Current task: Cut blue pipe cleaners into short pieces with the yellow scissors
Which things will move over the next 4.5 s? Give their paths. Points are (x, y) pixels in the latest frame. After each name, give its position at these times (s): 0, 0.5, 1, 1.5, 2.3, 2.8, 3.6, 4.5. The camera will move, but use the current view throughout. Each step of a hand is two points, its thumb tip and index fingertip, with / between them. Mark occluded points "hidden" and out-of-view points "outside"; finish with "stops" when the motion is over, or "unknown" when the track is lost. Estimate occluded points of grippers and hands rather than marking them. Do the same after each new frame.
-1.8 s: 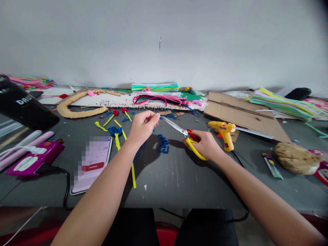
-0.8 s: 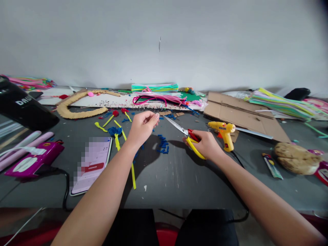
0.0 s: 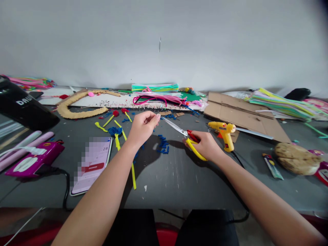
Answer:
yellow and red handled scissors: (186, 134) (185, 134) (185, 134) (186, 134) (187, 133) (186, 134) (189, 131) (191, 127)
short blue pipe cleaner piece: (161, 118) (162, 118) (162, 118) (162, 119) (162, 118) (162, 118) (156, 129) (178, 139)
left hand: (161, 115)/(158, 123) (162, 116)/(158, 124) (162, 116)/(158, 124) (162, 116)/(158, 125) (161, 117)/(158, 123) (161, 116)/(159, 122) (158, 125)/(152, 131) (179, 135)/(173, 143)
right hand: (186, 142)/(196, 144) (185, 141)/(196, 143) (186, 142)/(196, 144) (185, 141)/(196, 144) (184, 141)/(195, 144) (185, 141)/(195, 144) (183, 141)/(195, 144) (181, 142)/(187, 140)

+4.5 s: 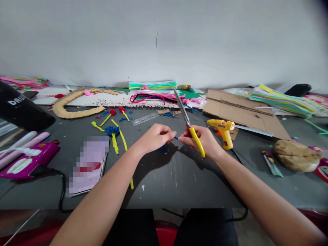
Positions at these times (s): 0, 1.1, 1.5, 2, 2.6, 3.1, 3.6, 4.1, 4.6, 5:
yellow and red handled scissors: (189, 125) (192, 124) (194, 122) (190, 126) (185, 131) stops
short blue pipe cleaner piece: hidden hidden (159, 135) (157, 118) (158, 117) (160, 116) stops
left hand: (177, 133)/(171, 142) (152, 129)/(149, 131) (156, 134)/(157, 135) (156, 121)/(156, 120) (157, 116)/(156, 119) (160, 113)/(158, 120) stops
right hand: (178, 141)/(185, 138) (188, 132)/(196, 133) (186, 130)/(199, 132) (183, 136)/(195, 136) (181, 141)/(194, 140) stops

